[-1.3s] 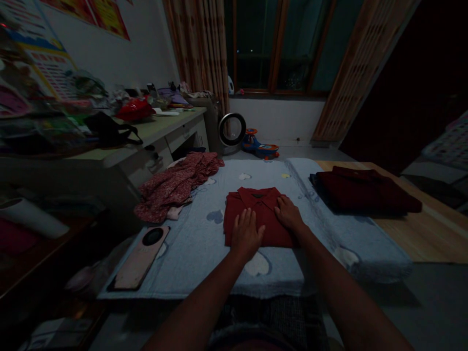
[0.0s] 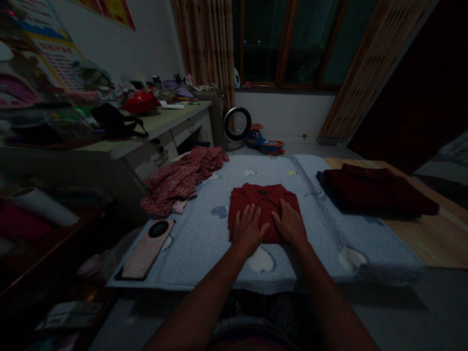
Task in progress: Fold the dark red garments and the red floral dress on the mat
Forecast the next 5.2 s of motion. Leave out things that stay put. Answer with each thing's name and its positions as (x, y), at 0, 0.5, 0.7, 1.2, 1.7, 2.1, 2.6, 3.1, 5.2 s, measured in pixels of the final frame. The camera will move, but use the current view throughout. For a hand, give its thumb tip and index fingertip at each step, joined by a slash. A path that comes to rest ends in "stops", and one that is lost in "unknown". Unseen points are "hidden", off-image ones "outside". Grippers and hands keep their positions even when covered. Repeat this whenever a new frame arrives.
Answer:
dark red collared shirt: (265, 212) (265, 212) (265, 212) (267, 215) (268, 214) (268, 214) (266, 212) (263, 212) (391, 174)
left hand: (267, 223)/(259, 208) (234, 218)/(233, 207) (228, 220)/(231, 214) (231, 223)/(233, 224) (230, 227)/(230, 221) (231, 223)/(232, 226) (229, 228)/(231, 228) (230, 226)/(230, 223) (367, 166)/(370, 162)
right hand: (273, 212)/(280, 200) (285, 213)/(287, 205) (260, 218)/(256, 212) (237, 221)/(228, 216) (237, 212)/(233, 213) (234, 214)/(231, 212) (268, 209)/(264, 200) (285, 211)/(286, 204) (430, 168)/(432, 170)

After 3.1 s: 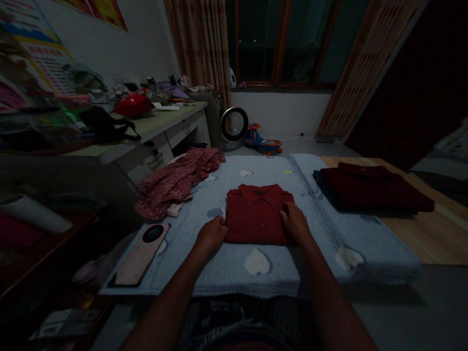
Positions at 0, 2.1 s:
dark red collared shirt: (260, 214) (386, 171)
left hand: (226, 229)/(226, 225) (362, 164)/(365, 161)
right hand: (282, 211)/(283, 204) (425, 165)/(427, 167)

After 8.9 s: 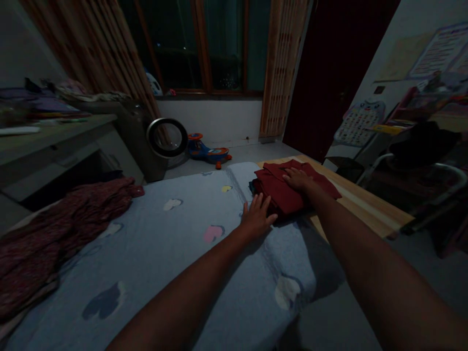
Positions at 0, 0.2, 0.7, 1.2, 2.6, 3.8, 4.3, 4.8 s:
red floral dress: (62, 231) (62, 231) (62, 231) (62, 231) (62, 231) (142, 243) (154, 233) (151, 232)
left hand: (276, 215)/(271, 198) (240, 238)/(237, 218) (179, 263)/(179, 246) (143, 262)/(147, 249) (165, 273)/(182, 255) (157, 320)/(162, 275) (142, 286)/(146, 261) (91, 286)/(104, 287)
right hand: (282, 175)/(283, 170) (283, 170)/(284, 163) (202, 225)/(201, 217) (200, 233)/(199, 226) (201, 232)/(201, 226) (187, 227)/(186, 231) (199, 222)/(201, 218) (177, 256)/(175, 238)

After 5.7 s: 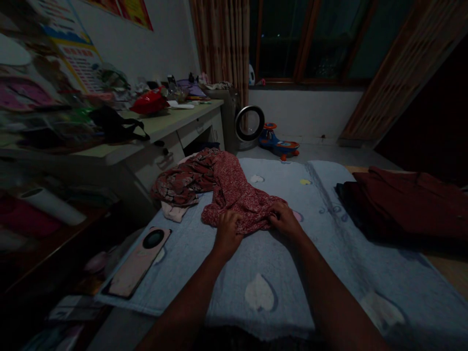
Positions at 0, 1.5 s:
red floral dress: (240, 198) (247, 207)
left hand: (240, 231)/(243, 223) (229, 226)/(234, 224)
right hand: (270, 216)/(266, 215) (286, 225)/(288, 213)

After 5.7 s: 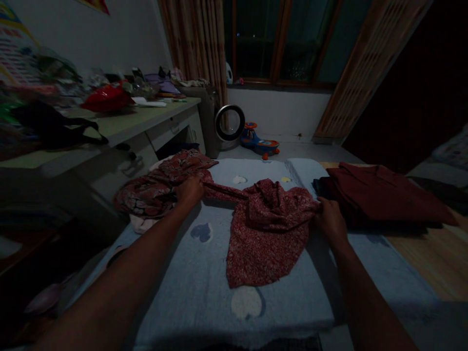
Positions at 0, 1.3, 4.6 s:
red floral dress: (266, 224) (260, 230) (249, 215)
left hand: (202, 184)/(204, 180) (195, 188)/(189, 176) (215, 186)/(211, 173)
right hand: (315, 212)/(314, 198) (307, 223)/(304, 224) (273, 192)/(275, 189)

